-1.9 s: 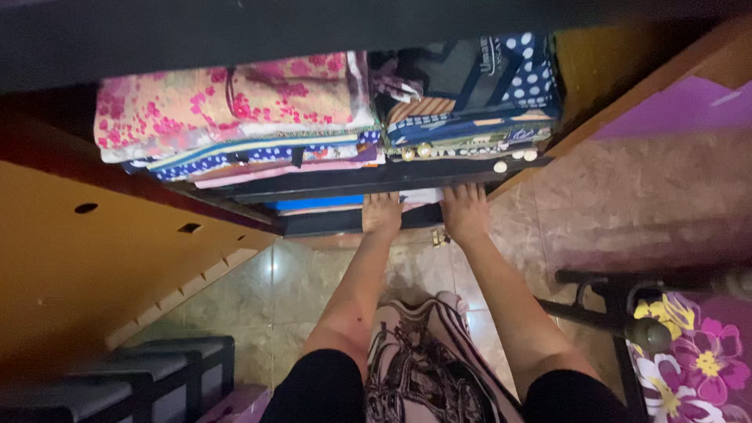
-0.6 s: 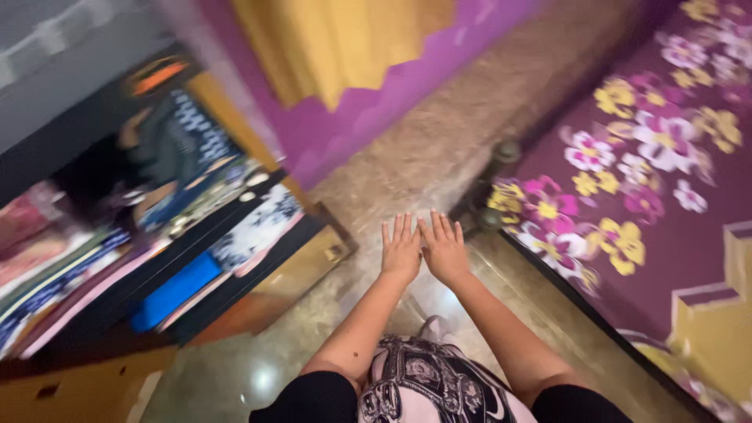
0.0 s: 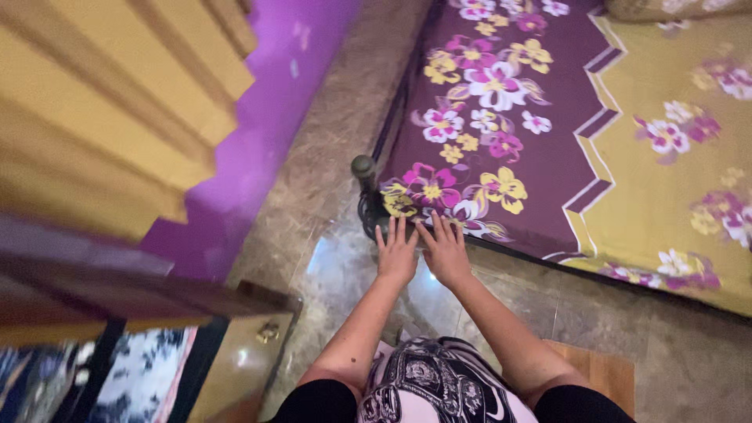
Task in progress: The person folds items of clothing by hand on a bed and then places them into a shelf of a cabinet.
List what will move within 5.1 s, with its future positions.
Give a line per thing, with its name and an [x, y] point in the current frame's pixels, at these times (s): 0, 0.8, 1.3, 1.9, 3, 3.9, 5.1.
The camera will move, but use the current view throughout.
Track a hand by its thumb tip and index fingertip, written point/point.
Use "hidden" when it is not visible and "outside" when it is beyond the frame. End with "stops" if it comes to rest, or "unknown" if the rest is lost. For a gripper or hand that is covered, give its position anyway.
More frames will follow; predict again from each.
left hand: [414, 257]/[418, 224] [470, 224]/[489, 200] [574, 228]/[594, 204] [652, 211]/[679, 198] outside outside outside
right hand: [427, 253]/[418, 222] [487, 223]/[496, 195] [590, 227]/[605, 201] [662, 215]/[685, 196] outside outside outside

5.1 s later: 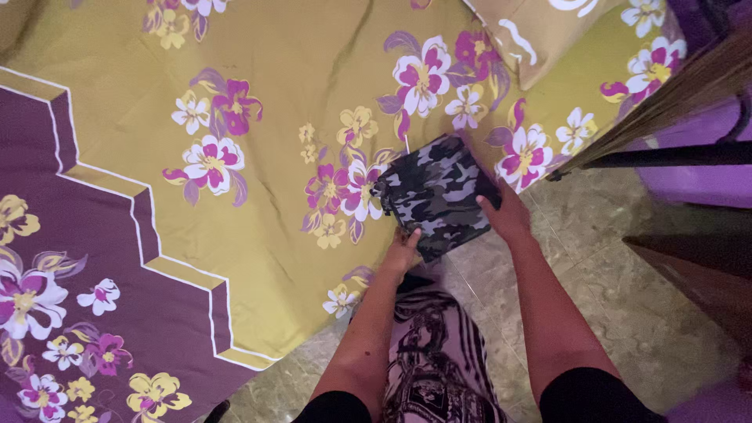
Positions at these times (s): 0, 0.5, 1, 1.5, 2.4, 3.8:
folded camouflage clothes stack: [439, 196] [436, 196] [351, 196] [321, 208] stops
left hand: [419, 229]/[400, 225] [411, 206]/[404, 199] [319, 210]/[312, 205] [345, 264]/[315, 233] [322, 261]/[313, 245] [338, 234]/[304, 213]
right hand: [480, 200]/[500, 180] [468, 195]/[484, 174] [384, 200]/[397, 184] [343, 243]/[337, 201] [356, 246]/[330, 229] [338, 222]/[337, 193]

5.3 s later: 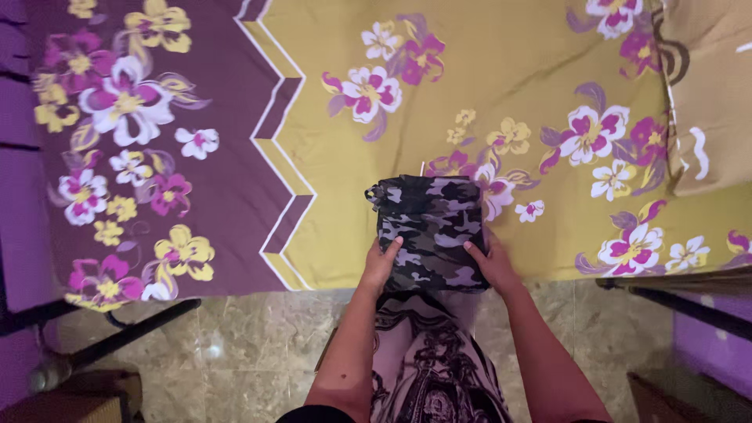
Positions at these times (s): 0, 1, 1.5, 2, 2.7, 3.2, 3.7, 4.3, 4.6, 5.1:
folded camouflage clothes stack: [431, 233] [279, 291] [154, 339] [72, 400] outside outside outside outside outside outside
left hand: [400, 239]/[388, 230] [241, 323]/[242, 315] [105, 387]/[120, 366] outside outside outside outside outside outside outside
right hand: [466, 244]/[475, 226] [320, 282]/[328, 249] [188, 317]/[199, 283] [93, 363]/[89, 330] outside outside outside outside outside outside

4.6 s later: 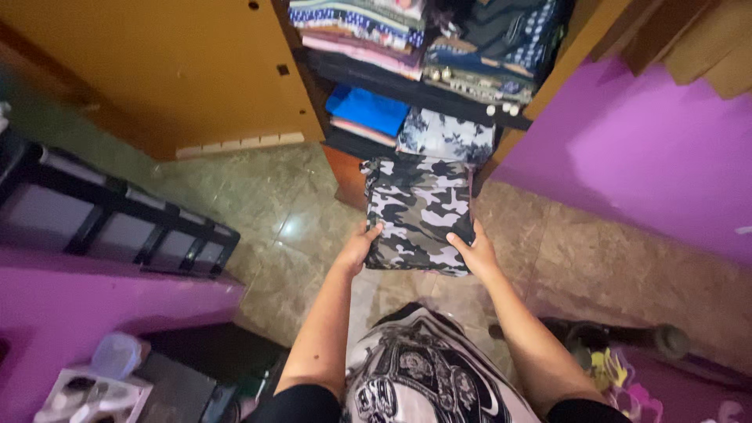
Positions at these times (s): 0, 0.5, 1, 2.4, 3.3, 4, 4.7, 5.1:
folded camouflage clothes stack: [418, 216] [401, 147] [395, 129] [417, 108] [423, 99] [422, 94] [413, 90] [413, 90]
left hand: [380, 226]/[382, 222] [368, 176]/[365, 169] [371, 157]/[374, 159] [409, 118]/[405, 118] [423, 131]/[418, 114] [418, 143]/[420, 114] [407, 156]/[407, 122] [406, 120]/[413, 102]
right hand: [450, 238]/[464, 216] [433, 188]/[456, 167] [428, 174]/[453, 161] [441, 140]/[456, 128] [459, 143]/[459, 123] [448, 149]/[455, 125] [428, 159]/[439, 127] [432, 118]/[431, 102]

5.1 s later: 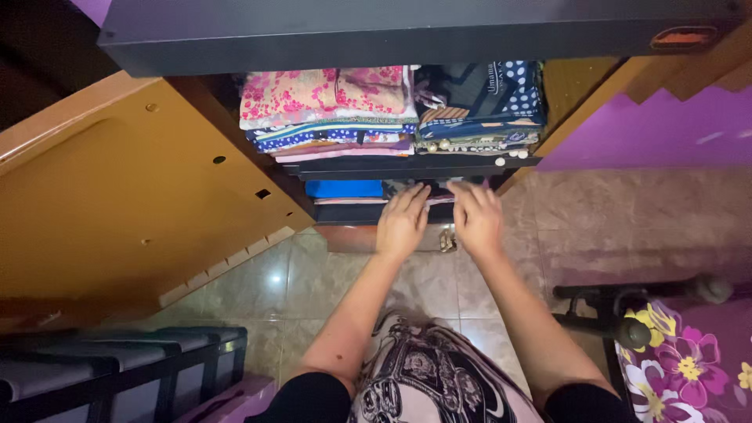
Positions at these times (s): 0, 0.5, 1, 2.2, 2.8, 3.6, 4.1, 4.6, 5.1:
left hand: [426, 209]/[426, 187] [428, 171]/[432, 149] [476, 165]/[492, 139] [492, 150]/[493, 138] [514, 146]/[512, 141] [512, 147]/[513, 141] [476, 148]/[517, 122] [426, 165]/[428, 150] [436, 149]/[431, 142]
right hand: [457, 201]/[450, 186] [450, 142]/[442, 119] [518, 164]/[521, 150] [497, 180]/[493, 153] [520, 179]/[520, 155] [509, 174]/[508, 150] [519, 178]/[516, 149] [503, 165]/[497, 146] [450, 140]/[448, 131]

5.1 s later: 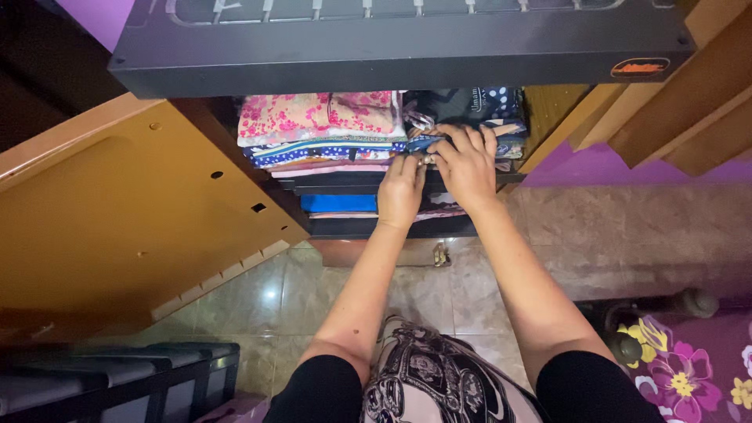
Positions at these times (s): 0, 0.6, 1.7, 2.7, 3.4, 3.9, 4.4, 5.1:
left hand: [423, 166]/[419, 159] [435, 165]/[441, 133] [445, 168]/[458, 125] [491, 161]/[499, 125] [492, 152]/[505, 128] [486, 163]/[520, 130] [451, 165]/[465, 130] [447, 180]/[435, 140]
right hand: [436, 157]/[434, 149] [470, 151]/[470, 123] [499, 146]/[482, 118] [502, 187]/[500, 165] [496, 188]/[494, 160] [505, 182]/[502, 160] [498, 183]/[495, 153] [469, 169]/[483, 133]

